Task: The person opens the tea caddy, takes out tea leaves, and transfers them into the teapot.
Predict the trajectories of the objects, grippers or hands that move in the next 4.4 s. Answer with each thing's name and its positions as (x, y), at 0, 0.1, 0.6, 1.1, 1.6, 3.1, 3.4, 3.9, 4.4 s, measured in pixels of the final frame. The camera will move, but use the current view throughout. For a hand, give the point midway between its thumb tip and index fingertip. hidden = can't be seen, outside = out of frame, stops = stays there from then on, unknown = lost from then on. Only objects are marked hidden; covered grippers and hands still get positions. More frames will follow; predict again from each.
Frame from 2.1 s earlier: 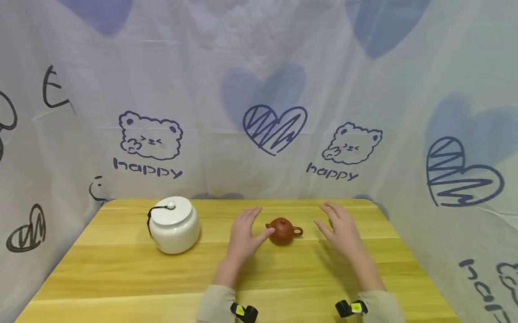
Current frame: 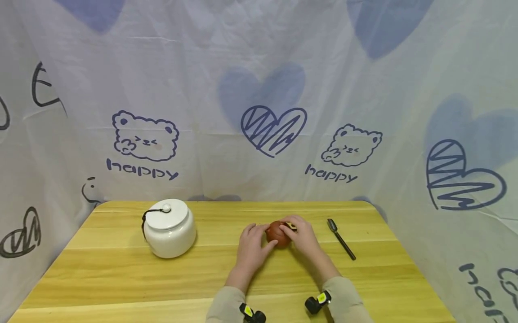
small brown clay teapot lid: (279, 225) (279, 225) (288, 221) (309, 219) (318, 226) (318, 240) stops
right hand: (277, 221) (277, 221) (286, 215) (306, 213) (314, 220) (319, 223) (325, 219) (326, 213) (310, 215)

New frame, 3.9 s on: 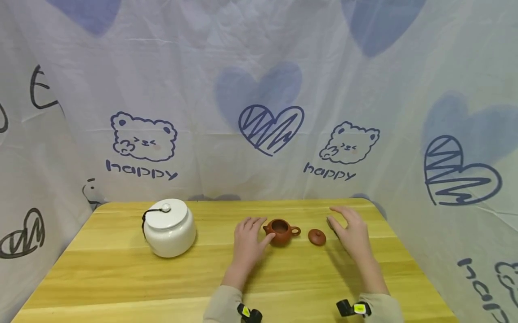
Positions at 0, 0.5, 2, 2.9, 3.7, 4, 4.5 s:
left hand: (269, 222) (256, 209) (164, 200) (168, 207) (172, 209) (171, 209) (167, 207)
right hand: (324, 210) (308, 213) (230, 232) (195, 226) (186, 218) stops

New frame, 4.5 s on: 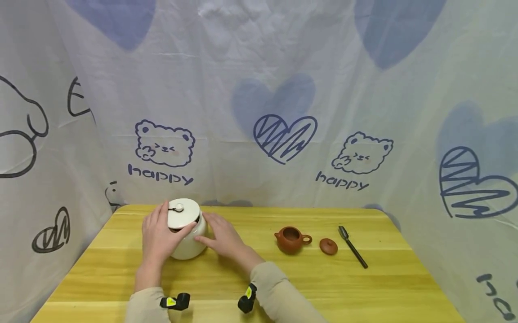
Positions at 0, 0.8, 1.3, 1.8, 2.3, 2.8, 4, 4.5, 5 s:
white tea caddy lid with tassel: (180, 213) (152, 213) (134, 223) (133, 233) (137, 242) (137, 244) (133, 248) stops
left hand: (183, 210) (156, 210) (138, 219) (139, 229) (143, 237) (143, 240) (149, 224) (165, 214) unknown

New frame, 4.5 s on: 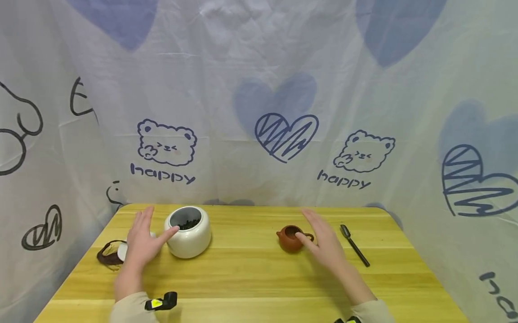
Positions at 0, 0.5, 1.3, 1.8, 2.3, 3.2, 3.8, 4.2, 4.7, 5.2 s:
long black tea scoop: (355, 246) (355, 246) (355, 246) (355, 246) (356, 244) (356, 235) (344, 226) (328, 224) (303, 220) (273, 216)
right hand: (295, 219) (326, 223) (350, 230) (356, 242) (354, 252) (357, 242) (347, 233) (334, 231) (310, 223) (282, 217)

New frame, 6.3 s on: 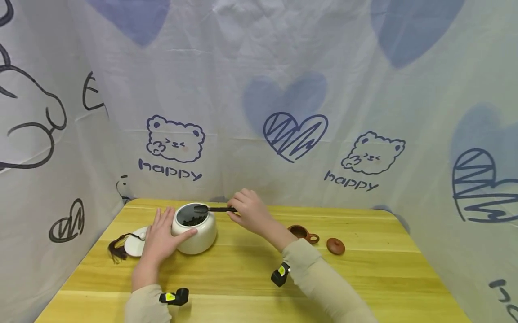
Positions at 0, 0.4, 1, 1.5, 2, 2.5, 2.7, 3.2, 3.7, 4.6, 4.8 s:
long black tea scoop: (217, 209) (210, 209) (206, 209) (203, 211) (199, 212) (200, 214) (201, 214) (203, 214) (205, 213) (208, 208) (207, 208)
right hand: (228, 207) (218, 205) (210, 204) (206, 203) (202, 204) (201, 208) (203, 208) (207, 205) (210, 204) (220, 197) (213, 199)

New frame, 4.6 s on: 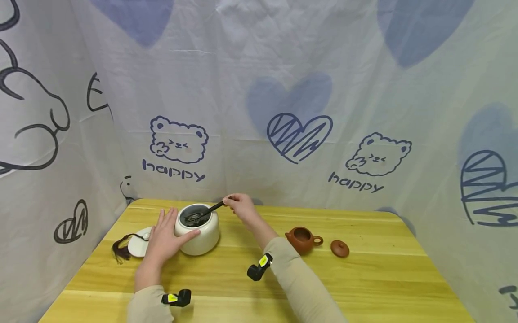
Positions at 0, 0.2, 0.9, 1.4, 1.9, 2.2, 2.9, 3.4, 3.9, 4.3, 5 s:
long black tea scoop: (211, 209) (210, 209) (207, 217) (209, 216) (213, 209) (214, 207) (213, 202) (235, 199) (270, 193) (295, 198) (318, 223)
scoopful of dark tea leaves: hidden hidden hidden (198, 223) (195, 219) (197, 215) (195, 209) (217, 204) (251, 196) (276, 201) (301, 223)
right hand: (223, 198) (217, 201) (210, 211) (214, 206) (223, 198) (225, 196) (227, 191) (248, 189) (283, 184) (306, 192) (330, 215)

